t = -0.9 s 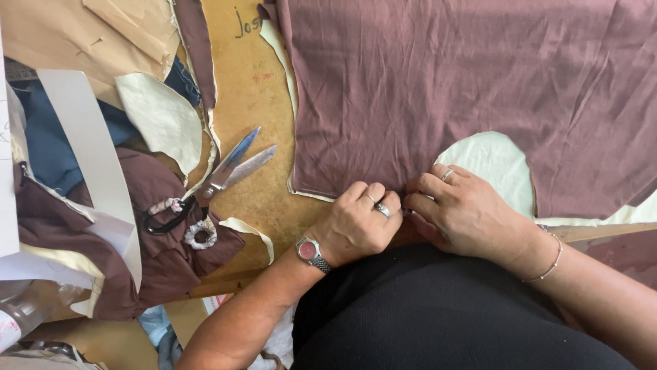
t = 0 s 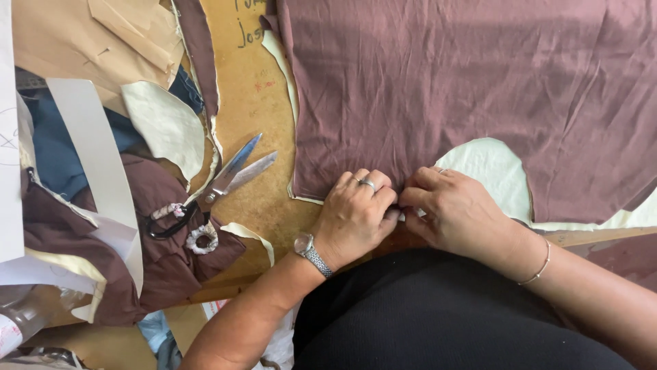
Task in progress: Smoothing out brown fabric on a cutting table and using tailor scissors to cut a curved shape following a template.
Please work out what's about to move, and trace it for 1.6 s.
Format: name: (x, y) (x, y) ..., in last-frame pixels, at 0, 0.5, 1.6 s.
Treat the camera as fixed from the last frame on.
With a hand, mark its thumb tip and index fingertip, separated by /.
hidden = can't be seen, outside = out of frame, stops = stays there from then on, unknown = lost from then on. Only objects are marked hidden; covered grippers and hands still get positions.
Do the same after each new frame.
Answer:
large brown fabric piece: (462, 90) (475, 76) (485, 28)
left hand: (392, 208)/(385, 206) (369, 177)/(376, 167) (353, 88)/(316, 126)
right hand: (402, 213)/(413, 210) (418, 170)/(419, 164) (444, 101)/(443, 80)

